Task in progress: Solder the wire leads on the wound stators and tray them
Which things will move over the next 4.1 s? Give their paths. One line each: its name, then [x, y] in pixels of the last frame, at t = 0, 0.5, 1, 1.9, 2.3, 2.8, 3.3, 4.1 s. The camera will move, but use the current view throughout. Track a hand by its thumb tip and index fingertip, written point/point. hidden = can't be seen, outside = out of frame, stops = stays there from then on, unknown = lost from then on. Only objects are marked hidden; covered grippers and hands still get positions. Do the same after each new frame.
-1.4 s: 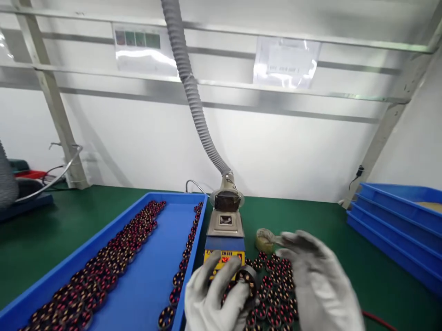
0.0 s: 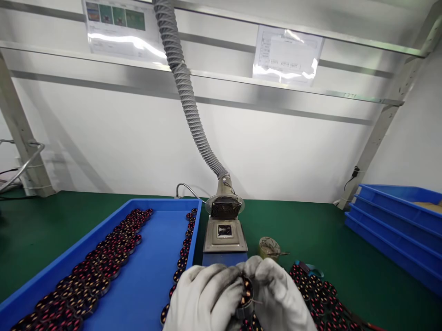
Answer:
wound stator: [246, 299] [243, 297] [239, 289] [237, 280] [231, 287] [241, 281] [237, 294] [239, 287]
left hand: [235, 300]/[238, 287] [230, 297]/[238, 283] [223, 289]/[233, 280] [224, 300]/[232, 256] [217, 267]/[215, 267] [213, 268]/[213, 259] [229, 272]/[224, 278] [232, 280]/[229, 257]
right hand: [266, 280]/[260, 287] [257, 303]/[242, 288] [260, 278]/[257, 257] [245, 272]/[231, 263] [236, 276]/[230, 268] [249, 267]/[236, 270] [248, 276]/[228, 277] [238, 295]/[247, 280]

